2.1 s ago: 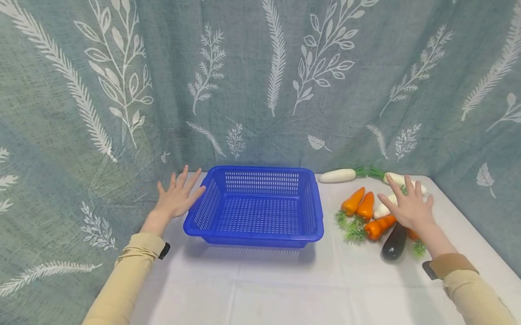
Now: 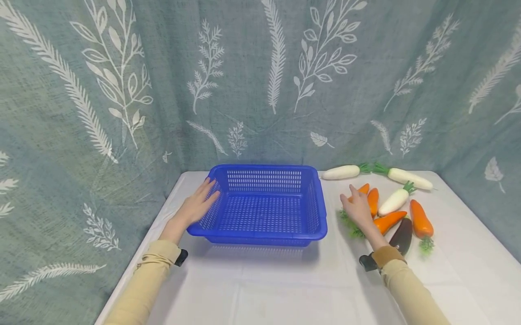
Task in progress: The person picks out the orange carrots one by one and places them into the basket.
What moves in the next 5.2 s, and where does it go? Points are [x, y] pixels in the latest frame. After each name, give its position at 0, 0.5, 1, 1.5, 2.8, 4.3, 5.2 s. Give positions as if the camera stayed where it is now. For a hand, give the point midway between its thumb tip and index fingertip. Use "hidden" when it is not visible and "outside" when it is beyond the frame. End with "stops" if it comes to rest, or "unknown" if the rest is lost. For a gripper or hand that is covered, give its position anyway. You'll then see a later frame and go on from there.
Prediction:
orange carrot with green top: [357, 196] [351, 199] [342, 199] [342, 199] [350, 191] [338, 182] [312, 177]
right hand: [335, 189] [332, 197] [321, 203] [321, 202] [331, 192] [324, 179] [299, 176]

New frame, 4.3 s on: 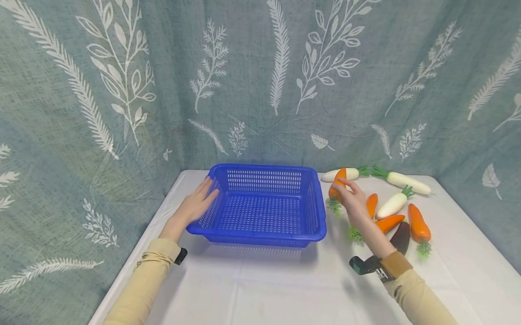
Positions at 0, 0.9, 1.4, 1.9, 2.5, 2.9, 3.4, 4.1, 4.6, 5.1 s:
orange carrot with green top: [338, 184] [312, 178] [297, 182] [286, 190] [272, 193] [273, 204] [274, 211] [258, 212] [253, 211] [253, 211]
right hand: [324, 182] [299, 177] [285, 181] [273, 188] [259, 190] [258, 201] [255, 212] [249, 212] [249, 210] [251, 207]

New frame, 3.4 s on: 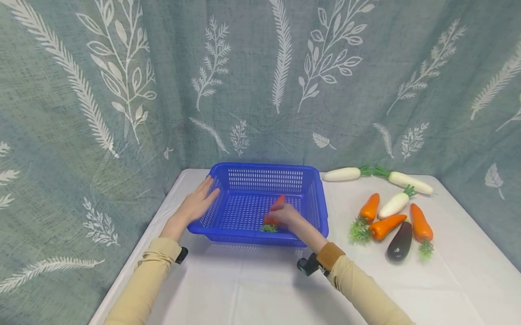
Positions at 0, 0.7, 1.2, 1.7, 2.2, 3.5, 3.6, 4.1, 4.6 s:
orange carrot with green top: [275, 210] [259, 211] [254, 210] stops
right hand: [256, 211] [251, 211] [250, 209] [252, 206] [252, 205] [272, 186] [277, 185] [311, 176] [342, 183]

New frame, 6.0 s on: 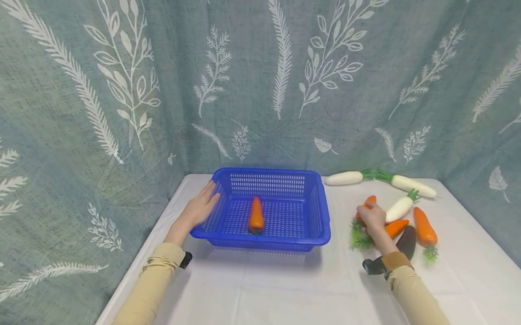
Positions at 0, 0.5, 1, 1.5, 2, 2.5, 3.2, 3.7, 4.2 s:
orange carrot with green top: [366, 209] [364, 208] [365, 209] [366, 209] [366, 208] [366, 208] [367, 204] [371, 191] [377, 185]
right hand: [351, 205] [348, 207] [348, 207] [348, 207] [348, 207] [348, 207] [349, 200] [356, 187] [364, 180]

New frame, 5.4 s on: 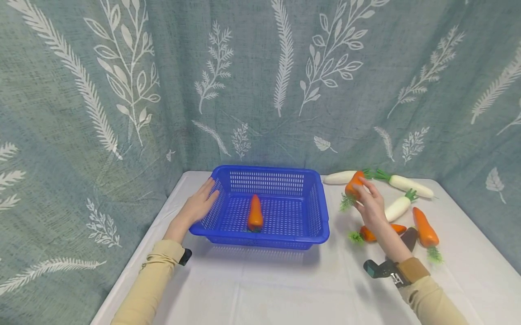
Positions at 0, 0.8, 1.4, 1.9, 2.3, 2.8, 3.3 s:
orange carrot with green top: [355, 184] [335, 181] [321, 182] [305, 183] [295, 185] [286, 188] [276, 192]
right hand: [343, 180] [325, 178] [311, 180] [295, 184] [285, 185] [275, 188] [264, 189]

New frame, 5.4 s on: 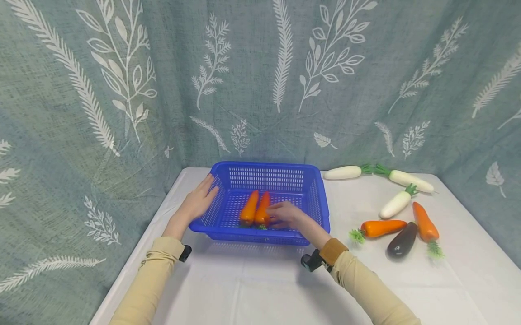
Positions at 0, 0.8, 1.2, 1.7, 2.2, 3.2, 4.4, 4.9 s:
right hand: [256, 210] [254, 211] [254, 210] [255, 205] [259, 196] [299, 185] [364, 212] [355, 216]

